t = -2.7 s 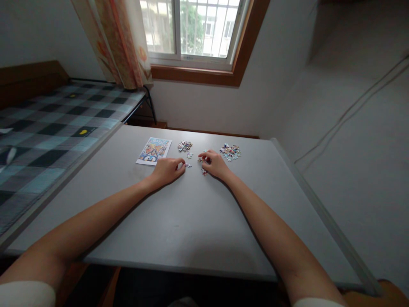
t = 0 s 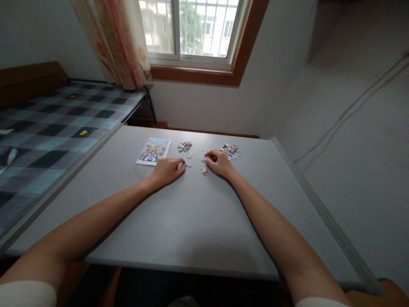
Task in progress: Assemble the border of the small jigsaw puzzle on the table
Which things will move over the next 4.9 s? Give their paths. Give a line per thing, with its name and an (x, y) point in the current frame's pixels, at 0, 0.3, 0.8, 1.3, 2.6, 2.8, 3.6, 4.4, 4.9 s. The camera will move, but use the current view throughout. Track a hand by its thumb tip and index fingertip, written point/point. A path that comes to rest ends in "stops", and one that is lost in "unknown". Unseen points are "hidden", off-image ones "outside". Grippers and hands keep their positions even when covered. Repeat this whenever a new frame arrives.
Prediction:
left hand: (185, 166)/(184, 165) (185, 166)/(184, 165) (185, 166)/(184, 165) (185, 165)/(184, 165) (185, 166)/(184, 165) (185, 166)/(184, 165) (186, 163)/(184, 154) (186, 162)/(184, 152) (184, 159)/(184, 145)

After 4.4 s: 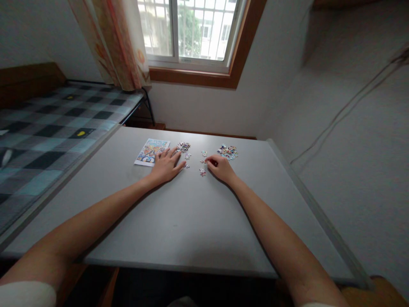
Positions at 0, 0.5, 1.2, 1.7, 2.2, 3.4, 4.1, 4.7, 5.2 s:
left hand: (184, 162)/(183, 153) (182, 160)/(182, 146) (184, 161)/(182, 150) (183, 161)/(182, 151) (183, 161)/(183, 146) (191, 180)/(201, 166) (188, 176)/(191, 175) stops

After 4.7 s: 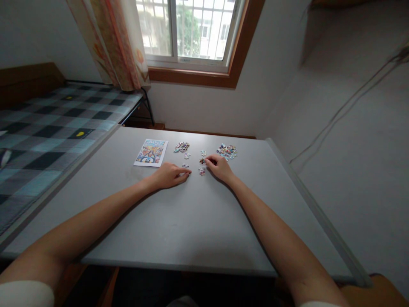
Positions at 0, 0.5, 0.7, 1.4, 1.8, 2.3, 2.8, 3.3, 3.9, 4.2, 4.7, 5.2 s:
right hand: (205, 160)/(204, 164) (205, 161)/(203, 163) (205, 161)/(203, 163) (206, 162)/(205, 166) (207, 163)/(209, 167) (207, 163)/(210, 168) (207, 166)/(210, 171) (207, 168)/(206, 168) stops

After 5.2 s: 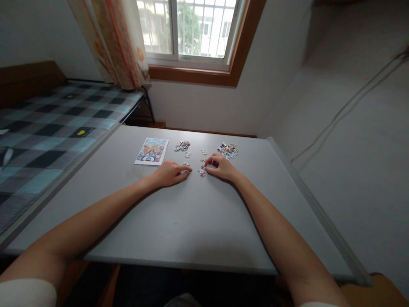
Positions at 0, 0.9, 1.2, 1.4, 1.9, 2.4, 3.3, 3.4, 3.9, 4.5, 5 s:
right hand: (207, 168)/(206, 167) (206, 167)/(205, 166) (206, 166)/(205, 164) (206, 165)/(205, 164) (207, 164)/(206, 163) (208, 165)/(206, 163) (207, 164)/(205, 163) (207, 164)/(205, 163) (207, 165)/(205, 162) (207, 164)/(204, 161) (211, 161)/(205, 157)

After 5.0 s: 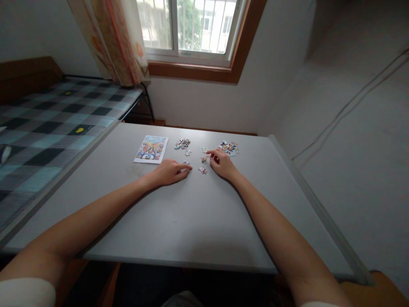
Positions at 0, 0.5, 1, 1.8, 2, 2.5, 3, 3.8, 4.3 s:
right hand: (212, 159)/(205, 155) (212, 159)/(204, 158) (211, 161)/(201, 161) (210, 159)/(204, 157) (206, 162)/(201, 161) (209, 159)/(203, 156) (207, 160)/(204, 164) (205, 161)/(205, 159) (206, 160)/(205, 159)

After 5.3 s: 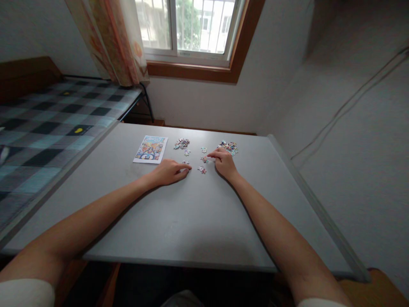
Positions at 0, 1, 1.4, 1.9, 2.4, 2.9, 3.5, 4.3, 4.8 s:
right hand: (216, 158)/(206, 158) (211, 159)/(205, 164) (214, 159)/(205, 161) (209, 159)/(206, 166) (211, 159)/(204, 163) (208, 163)/(203, 152) (208, 162)/(202, 156) (212, 160)/(202, 159) (211, 160)/(202, 158)

